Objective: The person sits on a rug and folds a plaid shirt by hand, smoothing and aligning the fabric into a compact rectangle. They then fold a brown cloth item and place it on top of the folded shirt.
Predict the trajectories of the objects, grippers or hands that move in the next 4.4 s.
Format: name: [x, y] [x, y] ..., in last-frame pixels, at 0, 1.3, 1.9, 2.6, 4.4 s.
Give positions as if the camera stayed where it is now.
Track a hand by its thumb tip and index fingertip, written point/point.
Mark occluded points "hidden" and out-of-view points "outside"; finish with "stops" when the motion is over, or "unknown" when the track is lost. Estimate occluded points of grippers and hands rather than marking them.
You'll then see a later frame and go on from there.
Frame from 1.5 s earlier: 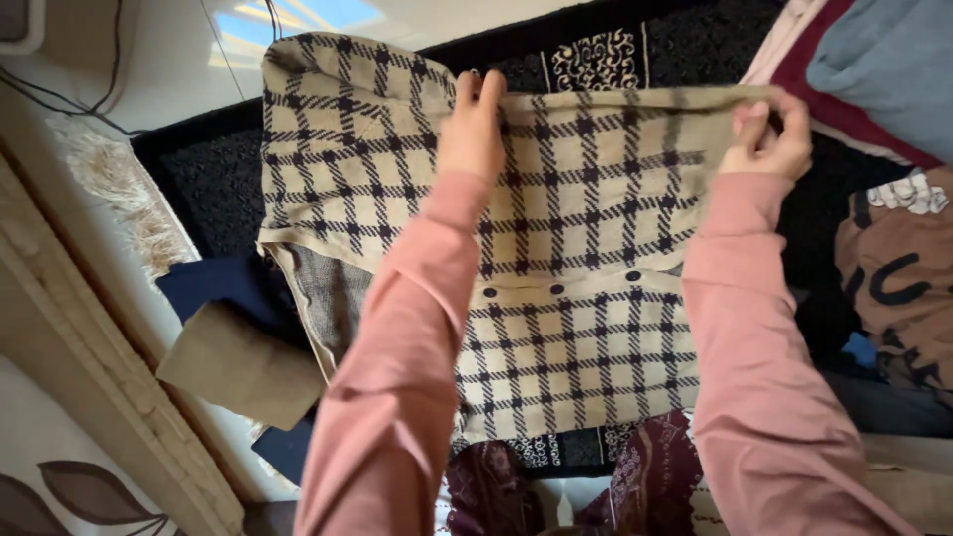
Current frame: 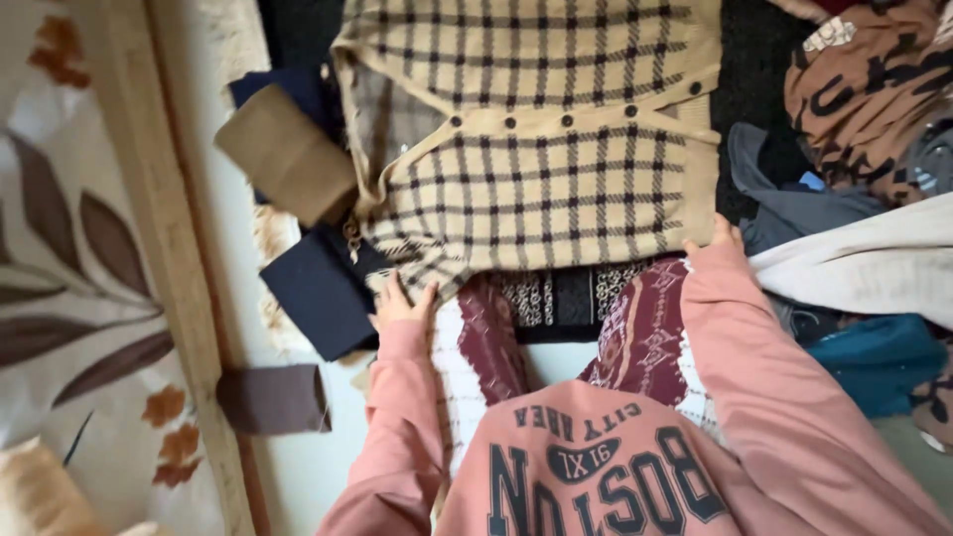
beige plaid cardigan shirt: [536, 127] [485, 19] [497, 98] [510, 149] [518, 129]
left hand: [431, 284]/[395, 268] outside [375, 83]/[368, 52] [432, 137]/[404, 94] [466, 73]/[461, 32]
right hand: [682, 240]/[714, 209] outside [654, 32]/[654, 10] [560, 55]/[567, 57] [581, 70]/[581, 49]

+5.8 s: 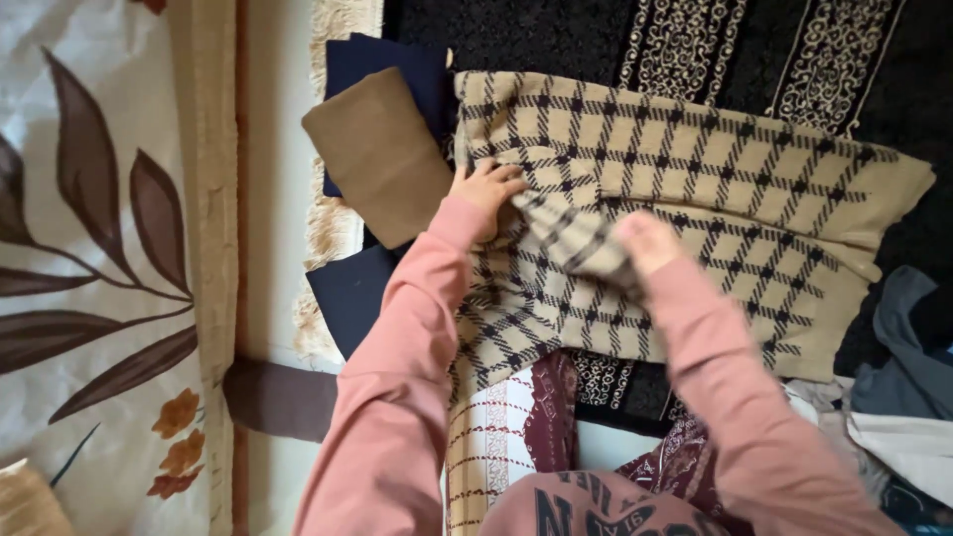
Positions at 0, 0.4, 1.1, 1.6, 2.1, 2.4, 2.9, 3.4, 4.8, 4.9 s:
beige plaid cardigan shirt: [670, 208] [651, 253] [669, 241] [665, 224] [677, 222] [672, 227] [684, 231] [675, 212] [642, 209] [642, 218]
left hand: [495, 215]/[523, 186] [536, 140]/[533, 143] [540, 110]/[530, 111] [520, 102]/[514, 95] [606, 215]/[608, 199] [612, 223]/[619, 202] [602, 229]/[606, 212] [550, 96]/[542, 74] [816, 216]/[858, 182] [791, 225]/[821, 198]
right hand: [623, 232]/[621, 233] [670, 258]/[702, 255] [859, 287]/[867, 268] [904, 246]/[925, 229] [899, 228]/[894, 223] [877, 283]/[868, 281] [924, 257]/[900, 266] outside/[934, 226] [870, 202]/[907, 190] [823, 204]/[864, 188]

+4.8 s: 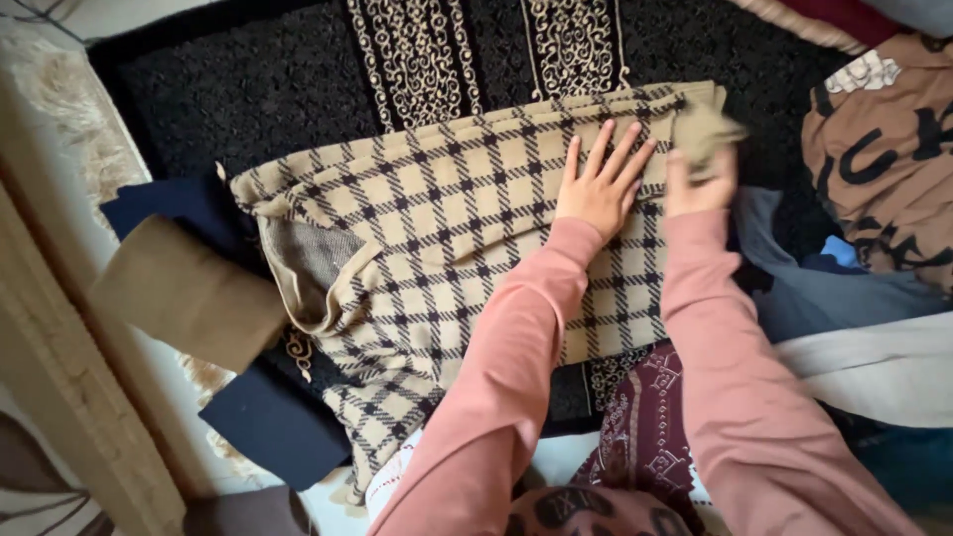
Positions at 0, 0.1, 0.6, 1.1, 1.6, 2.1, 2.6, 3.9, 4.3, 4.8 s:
beige plaid cardigan shirt: [476, 246] [480, 255] [504, 245] [507, 280] [513, 296] [503, 269] [508, 261] [498, 267] stops
left hand: [631, 189]/[649, 146] [618, 204]/[631, 168] [440, 217]/[405, 177] [412, 324]/[385, 300] [417, 499]/[374, 456] [417, 357]/[402, 343] [429, 230]/[424, 247] [346, 234]/[334, 219] [321, 217]/[320, 207] [365, 219]/[350, 207]
right hand: [670, 158]/[697, 134] [627, 180]/[650, 153] [582, 183]/[602, 132] [622, 285]/[646, 246] [679, 354]/[691, 324] [676, 277]/[670, 261] [652, 203]/[641, 206] [640, 169]/[667, 149] [673, 144]/[699, 116] [651, 153]/[676, 135]

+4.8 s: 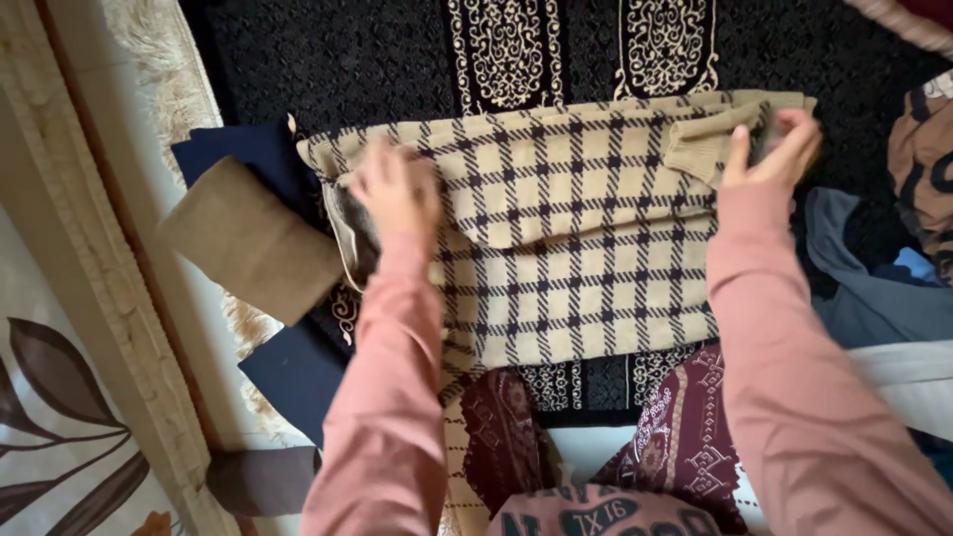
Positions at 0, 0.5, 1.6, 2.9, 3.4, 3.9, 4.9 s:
beige plaid cardigan shirt: [558, 231] [575, 241] [600, 230] [592, 196] [583, 197] [607, 234] [600, 222]
left hand: [433, 169]/[419, 155] [499, 225]/[484, 187] [374, 303]/[387, 284] [383, 280]/[373, 278] [406, 269]/[404, 272] [415, 297]/[399, 291] [398, 238]/[386, 232]
right hand: [739, 133]/[770, 116] [699, 199]/[720, 161] [800, 242]/[810, 230] [796, 220]/[811, 212] [761, 196]/[783, 182] [804, 258]/[825, 235] [591, 234]/[600, 218]

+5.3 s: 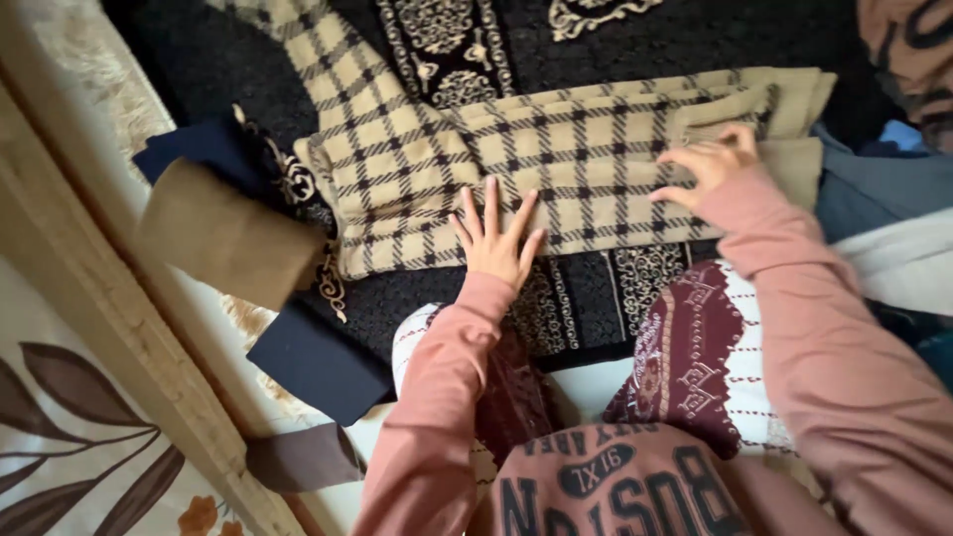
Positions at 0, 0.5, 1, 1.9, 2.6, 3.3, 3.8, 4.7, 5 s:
beige plaid cardigan shirt: [566, 171] [562, 179] [567, 180] [525, 181] [526, 183] [531, 189] [563, 191] [553, 182] [547, 182]
left hand: [533, 229]/[522, 191] [557, 242]/[538, 192] [504, 254]/[477, 222] [415, 266]/[366, 244] [430, 268]/[397, 241] [428, 267]/[401, 242] [387, 255]/[385, 260] [347, 262]/[357, 264] [348, 262]/[359, 269]
right hand: [652, 204]/[660, 166] [732, 160]/[765, 149] [656, 227]/[682, 173] [354, 205]/[316, 200] [444, 221]/[458, 204] [613, 163]/[594, 159] [686, 228]/[675, 223] [758, 202]/[764, 189] [753, 207]/[770, 197]

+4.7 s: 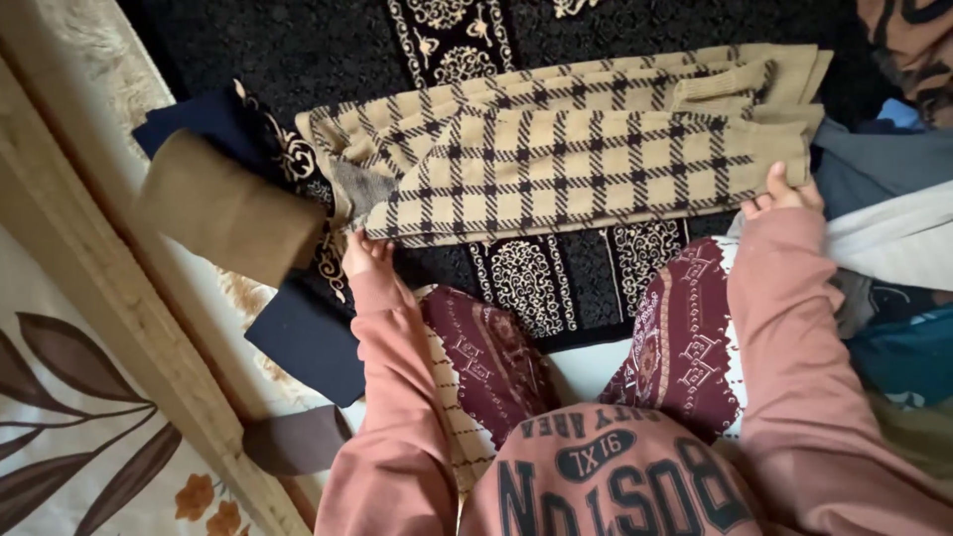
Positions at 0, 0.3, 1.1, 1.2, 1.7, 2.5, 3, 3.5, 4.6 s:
beige plaid cardigan shirt: [566, 149] [560, 148] [569, 148] [568, 147] [556, 138] [525, 145] stops
folded brown cloth: [231, 207] [231, 207] [231, 207] [231, 207] [231, 207] [231, 207] [222, 226] [156, 267] [690, 508]
left hand: [355, 226]/[365, 228] [356, 222]/[367, 231] [513, 184]/[459, 125] [502, 184]/[470, 138] [462, 151]/[439, 119] [453, 223]/[372, 201] [267, 269]/[255, 280] [181, 294]/[187, 272] outside/[635, 490]
right hand: [780, 162]/[786, 149] [774, 169]/[791, 159] [611, 181]/[620, 144] [619, 183]/[619, 162] [613, 136]/[614, 97] [569, 254]/[574, 201] [347, 233]/[338, 215] [182, 281]/[187, 251] [710, 497]/[706, 442]

